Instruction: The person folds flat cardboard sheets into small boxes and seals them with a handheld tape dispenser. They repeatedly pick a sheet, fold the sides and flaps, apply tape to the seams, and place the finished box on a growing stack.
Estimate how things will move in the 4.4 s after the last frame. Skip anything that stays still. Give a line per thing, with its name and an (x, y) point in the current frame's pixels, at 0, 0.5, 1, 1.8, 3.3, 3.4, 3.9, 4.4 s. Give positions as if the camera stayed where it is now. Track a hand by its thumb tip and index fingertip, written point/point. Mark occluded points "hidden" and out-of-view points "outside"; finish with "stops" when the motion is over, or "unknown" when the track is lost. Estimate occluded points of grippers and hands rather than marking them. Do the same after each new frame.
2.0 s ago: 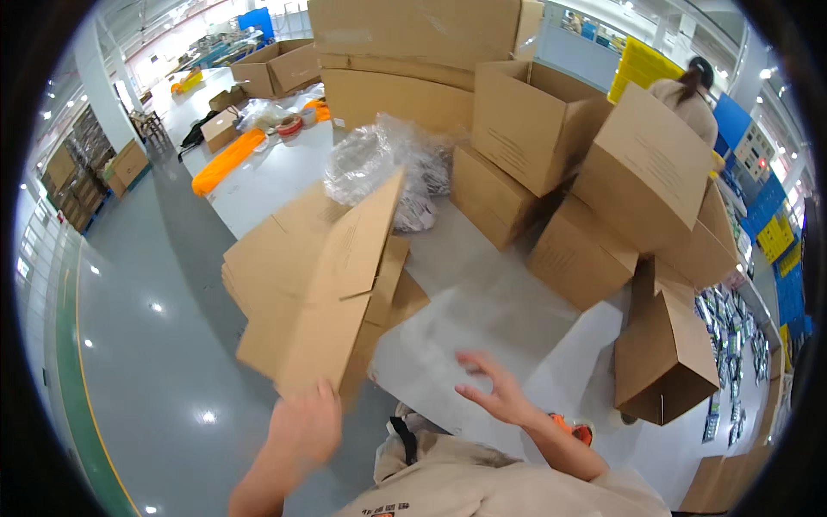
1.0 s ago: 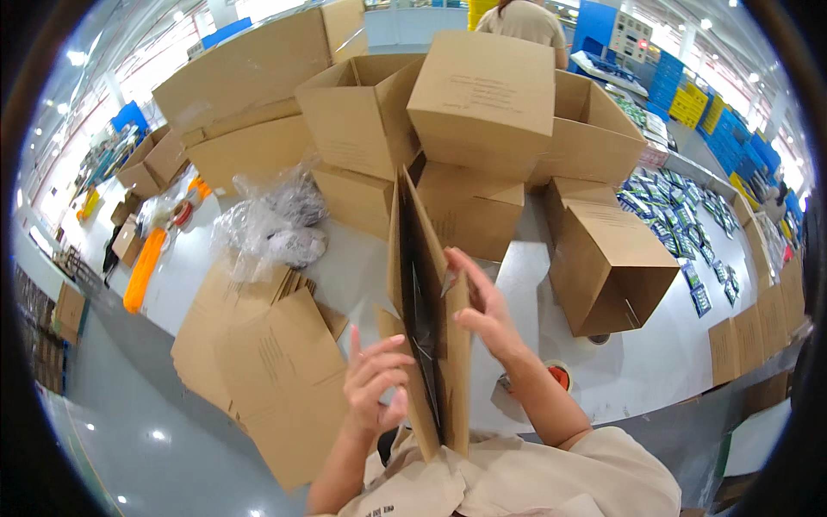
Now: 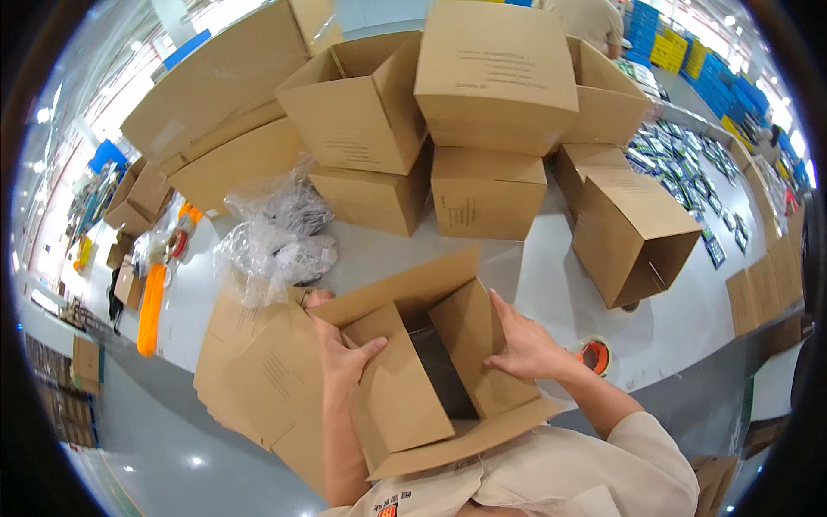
brown cardboard box: (433, 366) (462, 375) (455, 354) (452, 353) (448, 345) (444, 346) (403, 339) (407, 338)
orange tape dispenser: (589, 358) (589, 358) (589, 358) (577, 361) (555, 247) (525, 291) (452, 347) (449, 348)
left hand: (385, 333)/(332, 295) (368, 377)/(385, 336) (379, 373)/(381, 342) (404, 398)/(384, 351) (423, 398)/(390, 347) (422, 398)/(390, 348) (386, 360)/(389, 342) (403, 342)/(410, 345)
right hand: (485, 356)/(497, 279) (550, 334)/(512, 330) (547, 344)/(511, 326) (579, 383)/(594, 363) (575, 257)/(570, 241) (556, 294)/(548, 284) (462, 344)/(480, 340) (456, 345)/(478, 340)

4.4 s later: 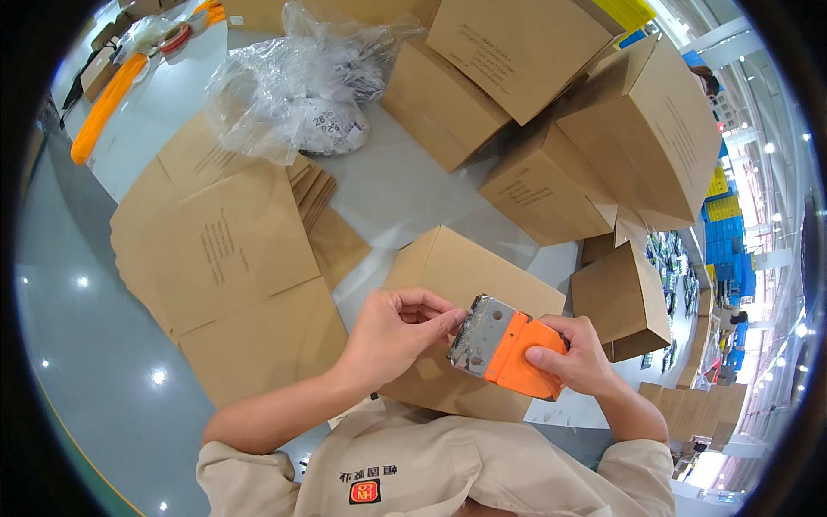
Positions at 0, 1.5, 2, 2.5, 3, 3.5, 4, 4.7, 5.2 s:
brown cardboard box: (459, 310) (432, 327) (418, 302) (430, 294) (474, 319) (493, 344) (489, 341) (480, 326) (496, 339)
orange tape dispenser: (510, 349) (472, 316) (499, 318) (544, 331) (634, 377) (576, 381) (541, 368) stops
left hand: (454, 314)/(455, 318) (444, 366)/(409, 263) (448, 360)/(474, 241) (450, 352)/(480, 239) (447, 363)/(478, 262) (423, 367)/(450, 263) (422, 358)/(450, 260) (545, 399)/(528, 375) (417, 308)/(421, 250)
right hand: (518, 350)/(522, 346) (485, 306)/(511, 316) (508, 313)/(534, 315) (550, 333)/(574, 316) (635, 385)/(643, 372) (577, 386)/(577, 376) (535, 368)/(529, 358) (526, 363)/(536, 364) (560, 342)/(574, 331)

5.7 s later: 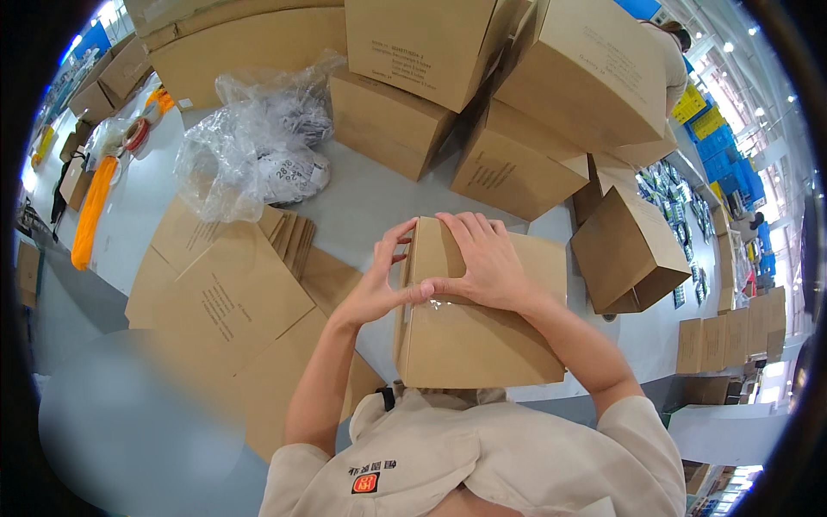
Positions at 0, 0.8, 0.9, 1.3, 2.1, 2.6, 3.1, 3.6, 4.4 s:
brown cardboard box: (481, 308) (476, 295) (464, 291) (547, 310) (554, 380) (455, 372) (364, 155) (264, 107) (419, 152)
brown cardboard box: (246, 330) (246, 330) (246, 330) (246, 330) (246, 330) (246, 330) (246, 330) (259, 335) (318, 294)
left hand: (433, 295)/(412, 221) (392, 254)/(386, 226) (380, 259)/(372, 238) (328, 343)/(341, 302) (377, 347)/(368, 298) (278, 377)/(279, 348) (217, 324)/(207, 314) (253, 422)/(239, 435) (318, 410)/(331, 407)
right hand: (425, 289)/(444, 212) (559, 341)/(569, 313) (580, 336)/(574, 324) (550, 410)/(590, 347) (577, 410)/(564, 391) (552, 415)/(540, 413) (482, 237)/(465, 241) (346, 91)/(342, 54) (446, 265)/(416, 252)

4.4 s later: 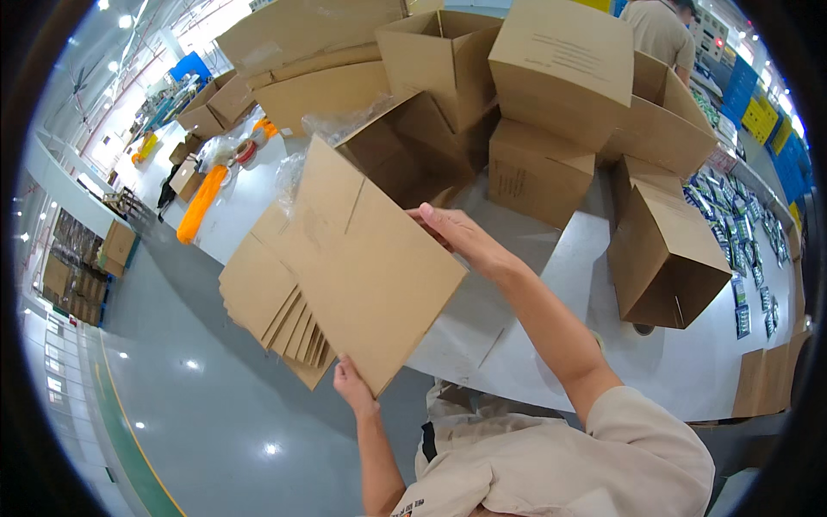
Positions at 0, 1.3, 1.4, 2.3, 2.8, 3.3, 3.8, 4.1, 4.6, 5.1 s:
brown cardboard box: (407, 153) (418, 191) (418, 185) (426, 184) stops
brown cardboard box: (362, 265) (341, 353) (357, 346) (578, 365) (494, 376) (480, 365) (497, 375) (497, 377) (512, 353) (515, 317)
left hand: (343, 362)/(357, 366) (386, 429)/(407, 425) (393, 428)/(413, 425) (529, 422)/(520, 388) (390, 401)/(366, 358) (465, 386)/(456, 335) (437, 348)/(411, 280) (424, 335)/(421, 304) (393, 430)/(422, 333) (424, 341)/(422, 302)
right hand: (425, 227)/(416, 225) (443, 186)/(468, 158) (448, 203)/(476, 174) (517, 309)/(508, 262) (615, 327)/(605, 311) (492, 327)/(527, 261) (537, 338)/(550, 283) (561, 335)/(549, 315) (550, 373)/(544, 328) (562, 355)/(557, 318)

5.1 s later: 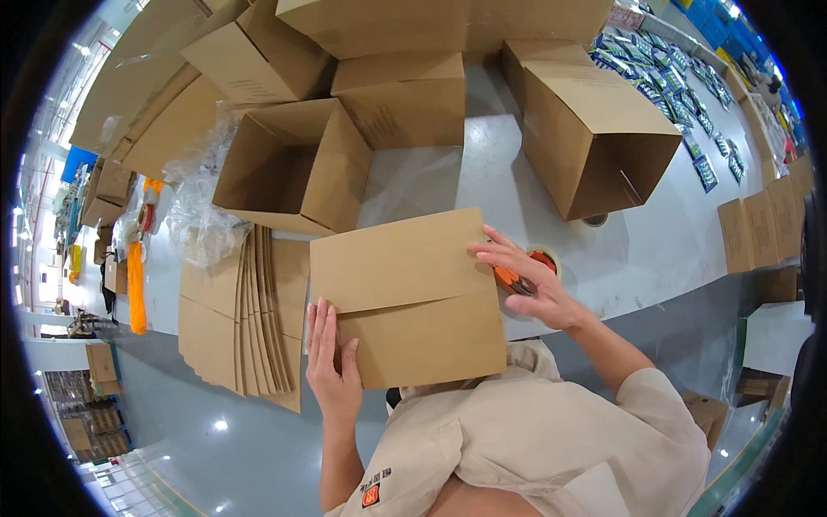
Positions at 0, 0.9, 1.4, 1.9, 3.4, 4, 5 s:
brown cardboard box: (407, 301) (406, 306) (415, 294) (395, 302) (417, 292) (417, 290) (429, 295)
orange tape dispenser: (527, 271) (527, 271) (586, 240) (454, 300) (420, 289) (418, 287) (602, 263)
left hand: (348, 341)/(325, 306) (353, 353)/(334, 316) (378, 351)/(352, 306) (381, 350)/(355, 308) (350, 291)/(353, 294) (353, 321)/(340, 285) (377, 350)/(329, 253)
right hand: (498, 304)/(475, 263) (514, 291)/(515, 258) (583, 269)/(594, 241) (440, 311)/(475, 287) (385, 297)/(438, 279) (376, 300)/(434, 275) (608, 259)/(628, 246)

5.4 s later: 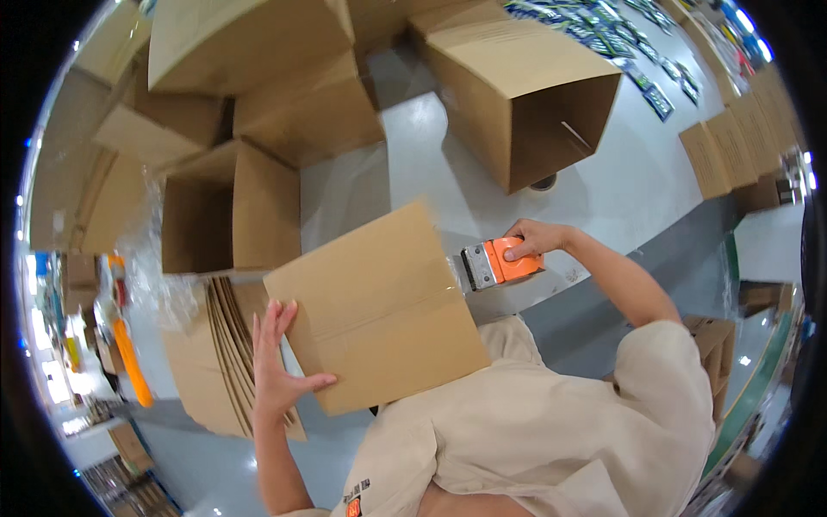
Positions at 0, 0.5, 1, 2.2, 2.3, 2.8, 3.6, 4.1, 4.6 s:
brown cardboard box: (377, 308) (371, 320) (352, 328) (140, 196) (138, 191) (142, 196) stops
brown cardboard box: (198, 366) (198, 366) (198, 366) (198, 366) (198, 366) (218, 359) (324, 413) (350, 312) (318, 322)
orange tape dispenser: (504, 262) (513, 230) (520, 237) stops
left hand: (337, 381)/(274, 304) (477, 322)/(432, 311) (303, 342)/(261, 313) (162, 263)/(161, 250) (170, 263)/(164, 254) (264, 386)/(243, 393) (409, 513)/(394, 513) (376, 379)/(364, 378) (295, 427)/(286, 371)
right hand: (501, 262)/(504, 259) (486, 275)/(499, 266) (506, 250)/(518, 216) (216, 258)/(178, 255) (210, 224)/(175, 218) (379, 308)/(364, 300) (297, 416)/(241, 332) (339, 351)/(340, 256) (371, 318)/(317, 272)

